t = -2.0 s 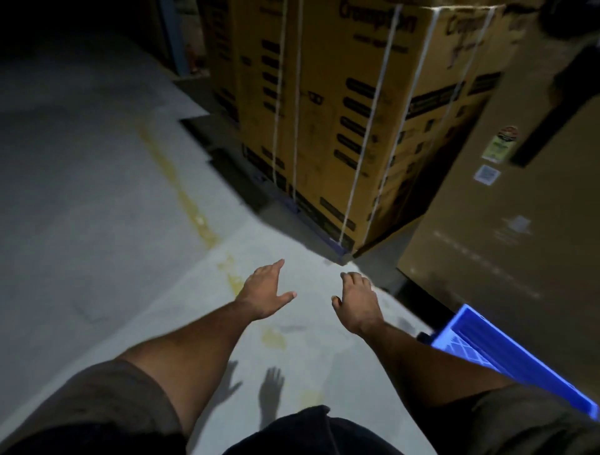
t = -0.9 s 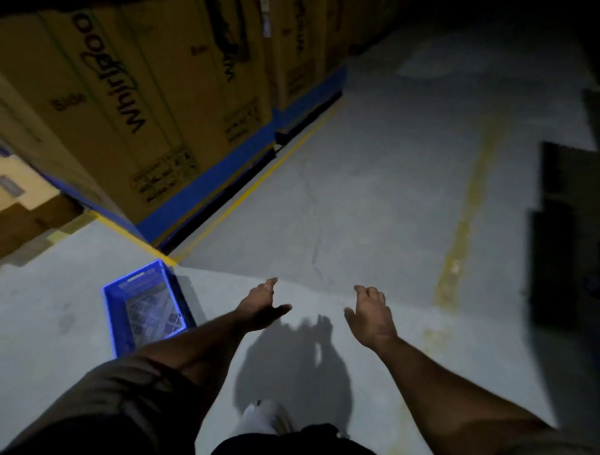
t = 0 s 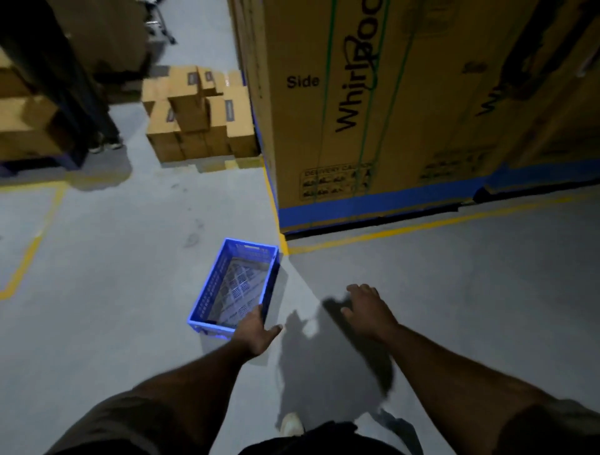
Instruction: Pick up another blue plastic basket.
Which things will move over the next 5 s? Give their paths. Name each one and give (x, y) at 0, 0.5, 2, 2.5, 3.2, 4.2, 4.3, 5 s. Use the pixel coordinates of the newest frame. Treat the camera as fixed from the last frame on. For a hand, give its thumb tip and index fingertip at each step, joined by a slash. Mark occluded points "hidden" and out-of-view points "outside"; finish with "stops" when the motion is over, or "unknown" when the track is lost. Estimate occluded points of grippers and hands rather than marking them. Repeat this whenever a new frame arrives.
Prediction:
blue plastic basket: (236, 289) (236, 289) (236, 289) (239, 282) (236, 279) (170, 306) (162, 327) outside
left hand: (281, 327)/(259, 309) (272, 270)/(248, 274) (233, 266)/(224, 278) (245, 303)/(233, 315) (228, 314)/(222, 316) (189, 368)/(187, 371) (185, 401)/(186, 404) outside
right hand: (344, 306)/(350, 287) (314, 235)/(311, 222) (251, 233)/(250, 229) (256, 253)/(255, 247) (247, 241)/(246, 236) (151, 230)/(141, 221) (135, 249)/(126, 239) outside

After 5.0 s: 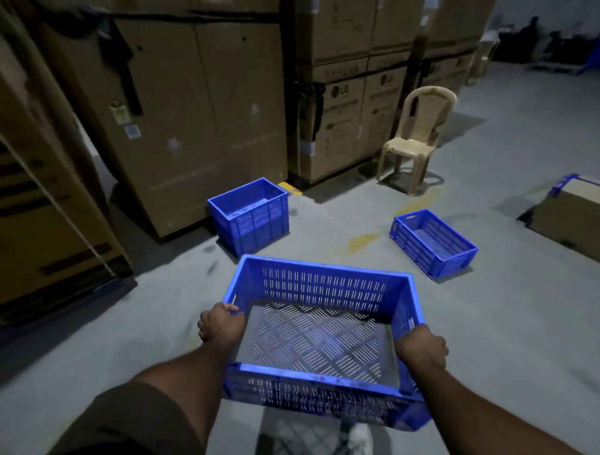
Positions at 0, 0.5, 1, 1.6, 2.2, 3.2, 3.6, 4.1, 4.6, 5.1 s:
blue plastic basket: (323, 338) (325, 259) (310, 212) (276, 183) (248, 181) (233, 185) (233, 184) (229, 181) (232, 178) (238, 178)
left hand: (239, 315)/(238, 311) (259, 259)/(255, 258) (259, 216)/(257, 215) (235, 192)/(233, 191) (218, 196)/(215, 195) (244, 198)/(243, 195) (245, 192)/(245, 192) (235, 192)/(234, 191) (239, 189)/(240, 188) (248, 191)/(247, 188)
right hand: (398, 338)/(417, 337) (381, 243)/(391, 241) (349, 197)/(358, 196) (308, 169)/(312, 169) (274, 170)/(275, 170) (251, 186)/(254, 186) (252, 189)/(257, 189) (244, 186)/(250, 189) (247, 184)/(250, 185) (253, 183)/(257, 185)

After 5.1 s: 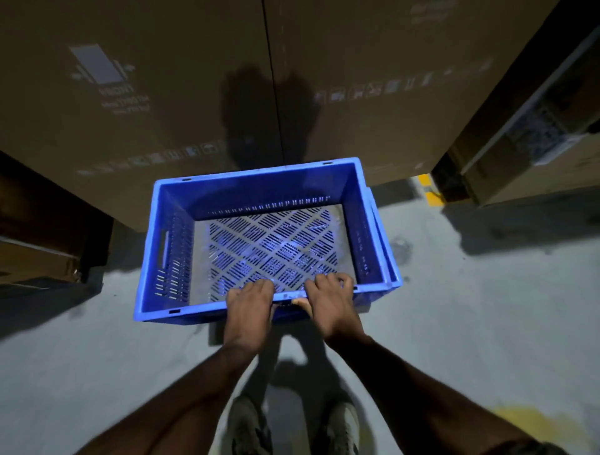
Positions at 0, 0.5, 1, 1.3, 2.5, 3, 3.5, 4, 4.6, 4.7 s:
blue plastic basket: (264, 246) (277, 242) (303, 251) (308, 250) (330, 246) (308, 253) (297, 251) (295, 250) (299, 241) (299, 241)
left hand: (273, 305)/(272, 299) (278, 294)/(272, 292) (292, 310)/(291, 302) (300, 295)/(294, 286) (331, 288)/(320, 274) (278, 313)/(264, 278) (281, 319)/(262, 272) (280, 323)/(262, 270) (291, 340)/(274, 280) (291, 338)/(275, 276)
right hand: (295, 297)/(311, 294) (293, 290)/(310, 284) (313, 306)/(328, 305) (319, 291)/(334, 285) (348, 282)/(357, 275) (347, 271)/(356, 257) (321, 293)/(338, 261) (316, 297)/(339, 256) (320, 314)/(340, 265) (318, 311)/(339, 263)

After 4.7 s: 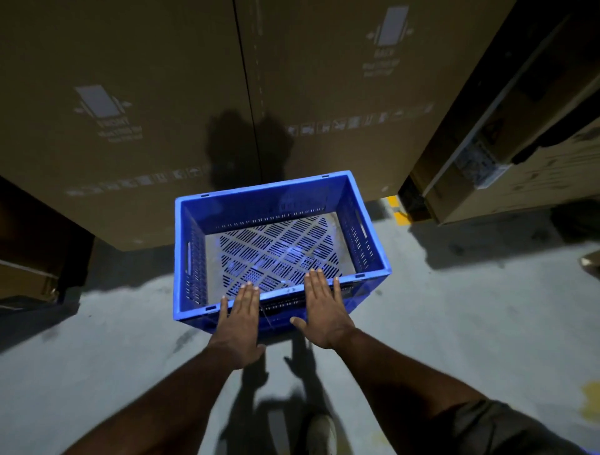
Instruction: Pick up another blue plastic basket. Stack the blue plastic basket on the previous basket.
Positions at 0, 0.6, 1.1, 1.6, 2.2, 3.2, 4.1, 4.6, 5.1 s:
left hand: (267, 340)/(253, 285) (273, 313)/(245, 245) (281, 301)/(259, 219) (356, 347)/(370, 261) outside outside outside outside outside
right hand: (290, 314)/(309, 272) (298, 283)/(329, 246) (360, 298)/(402, 257) (496, 448)/(567, 429) unknown

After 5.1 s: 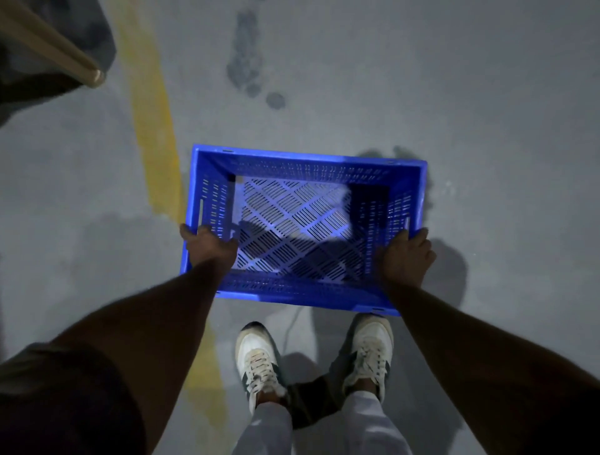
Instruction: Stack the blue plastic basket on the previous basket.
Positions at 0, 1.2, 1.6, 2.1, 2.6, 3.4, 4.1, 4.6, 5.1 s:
blue plastic basket: (304, 230) (237, 357) hidden hidden hidden hidden hidden hidden hidden
right hand: (388, 252)/(404, 248) outside unknown

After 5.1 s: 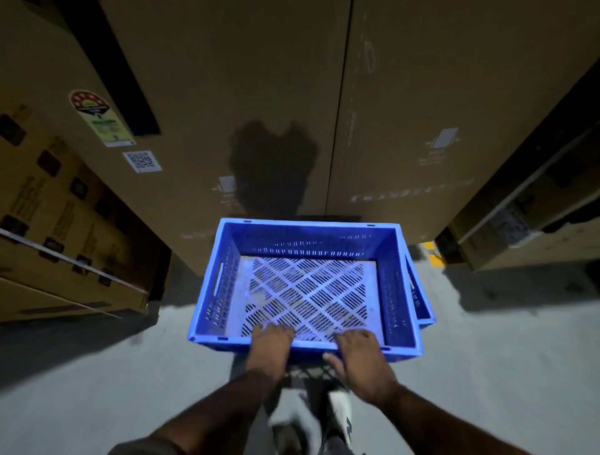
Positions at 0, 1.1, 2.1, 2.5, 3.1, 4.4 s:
blue plastic basket: (307, 291) (318, 277) (343, 277) (369, 275) (367, 274) (359, 277)
left hand: (280, 346)/(287, 334) (330, 321)/(316, 320) (334, 323)/(319, 319) (372, 324)/(349, 320) (348, 322)/(324, 323) (351, 358)/(345, 307)
right hand: (328, 351)/(336, 335) (369, 323)/(361, 315) (369, 319)/(371, 316) (397, 318)/(400, 316) (397, 318)/(404, 321) (381, 357)/(385, 312)

